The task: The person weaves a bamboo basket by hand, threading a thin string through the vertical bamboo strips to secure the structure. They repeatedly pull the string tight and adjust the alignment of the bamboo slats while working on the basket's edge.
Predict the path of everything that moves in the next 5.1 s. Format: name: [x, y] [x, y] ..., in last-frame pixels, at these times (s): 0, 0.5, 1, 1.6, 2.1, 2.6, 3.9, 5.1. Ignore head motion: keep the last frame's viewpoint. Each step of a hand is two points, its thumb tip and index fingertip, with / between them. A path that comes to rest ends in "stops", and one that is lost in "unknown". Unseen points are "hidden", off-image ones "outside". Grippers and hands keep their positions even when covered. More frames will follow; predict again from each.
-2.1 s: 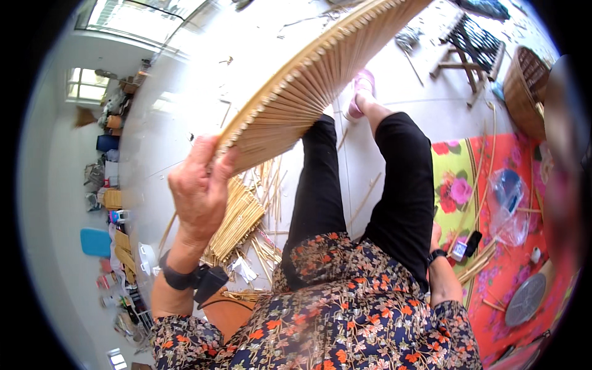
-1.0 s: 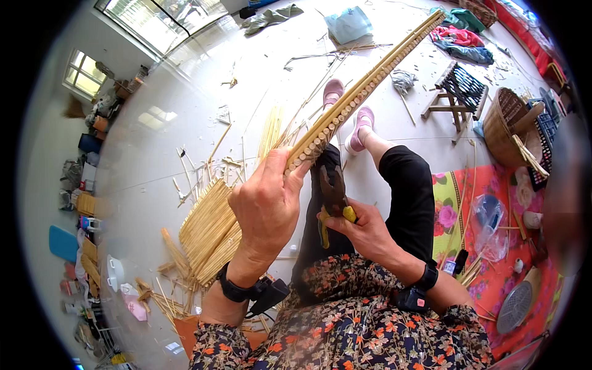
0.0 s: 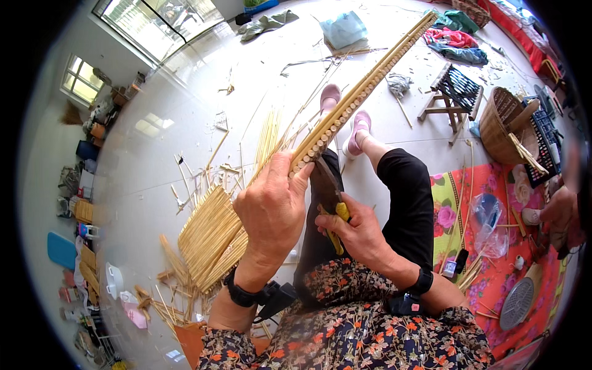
woven bamboo panel: [357, 98] [326, 98] [312, 98] [348, 108] [369, 111] [370, 109] [279, 112] [297, 121]
yellow-handled pliers: [330, 199] [308, 203] [361, 235] hidden hidden hidden hidden hidden
needle with white string: hidden [286, 160] [308, 162] hidden hidden [343, 186] [346, 203] [267, 175]
left hand: [307, 166]/[291, 157] [278, 154]/[265, 149] [265, 146]/[253, 138] [298, 160]/[285, 141] [313, 168]/[300, 147] [311, 186]/[296, 163] [236, 159]/[231, 153] [254, 192]/[240, 177]
right hand: [317, 216]/[322, 210] [297, 222]/[307, 223] [364, 238]/[349, 231] [434, 245]/[437, 248] [439, 179]/[438, 167] [356, 201]/[346, 201] [436, 222]/[439, 235] [288, 194]/[286, 187]

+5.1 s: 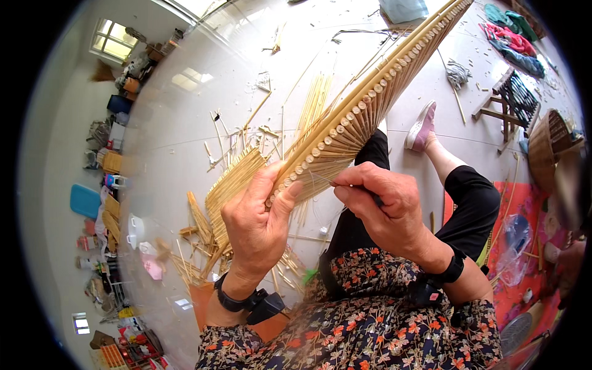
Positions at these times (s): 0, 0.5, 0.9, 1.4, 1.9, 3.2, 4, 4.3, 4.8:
woven bamboo panel: [361, 106] [362, 104] [367, 104] [428, 124] [456, 218] [416, 209] stops
needle with white string: [322, 179] [322, 178] [325, 181] [374, 205] [411, 293] hidden hidden hidden hidden
left hand: [298, 183]/[283, 163] [300, 183]/[283, 162] [302, 184]/[286, 163] [351, 213]/[333, 178] [399, 278]/[405, 248] [358, 261]/[364, 251] [359, 264]/[364, 252] [361, 262]/[366, 250] [360, 267]/[366, 255]
right hand: [339, 194]/[339, 186] [337, 190]/[337, 183] [339, 193]/[340, 188] [380, 221]/[379, 219] [417, 285]/[409, 274] [395, 289]/[384, 286] [393, 278]/[387, 290] [394, 274]/[395, 294] [390, 274]/[384, 292]

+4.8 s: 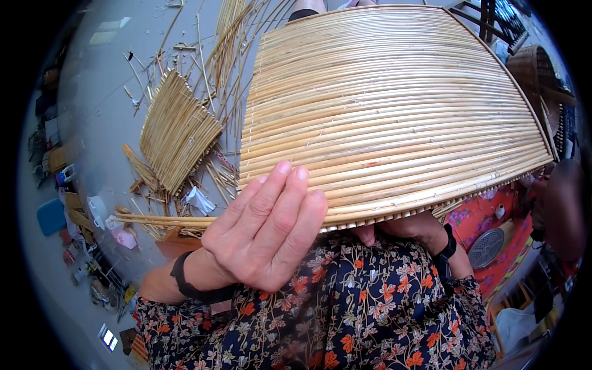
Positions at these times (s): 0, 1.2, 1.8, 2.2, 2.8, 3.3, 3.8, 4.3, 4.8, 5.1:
woven bamboo panel: [387, 115] [374, 127] [389, 120] [409, 111] [414, 109] [412, 114] [412, 110] [409, 108] stops
left hand: [304, 210]/[310, 191] [311, 239]/[316, 213] [314, 218]/[323, 194] [329, 203]/[341, 178] [322, 194]/[340, 167] [325, 201]/[339, 174] [324, 201]/[336, 175] [321, 199]/[334, 174] [329, 201]/[341, 176] [323, 187]/[336, 164]
right hand: [351, 201]/[347, 224] [379, 217]/[360, 230] [359, 214]/[358, 233] [389, 197]/[377, 210] [390, 185]/[382, 200] [385, 200]/[374, 187] [377, 193]/[367, 173] [374, 190]/[370, 193] [392, 196]/[362, 173] [399, 191]/[370, 158]

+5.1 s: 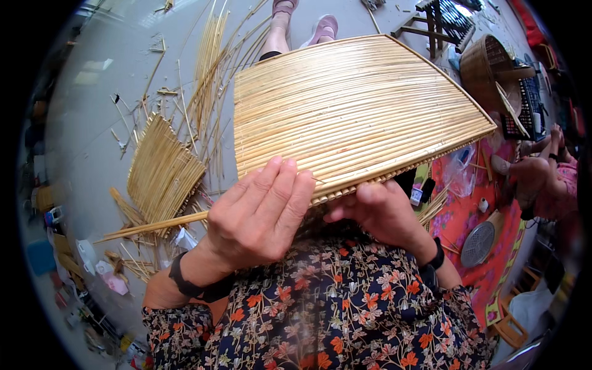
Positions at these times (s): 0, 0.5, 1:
woven bamboo panel: [353, 115] [342, 117] [313, 99]
left hand: [292, 195]/[300, 173] [284, 197]/[288, 178] [230, 184]/[233, 169]
right hand: [359, 190]/[333, 171] [371, 178]/[358, 158] [317, 205]/[298, 191]

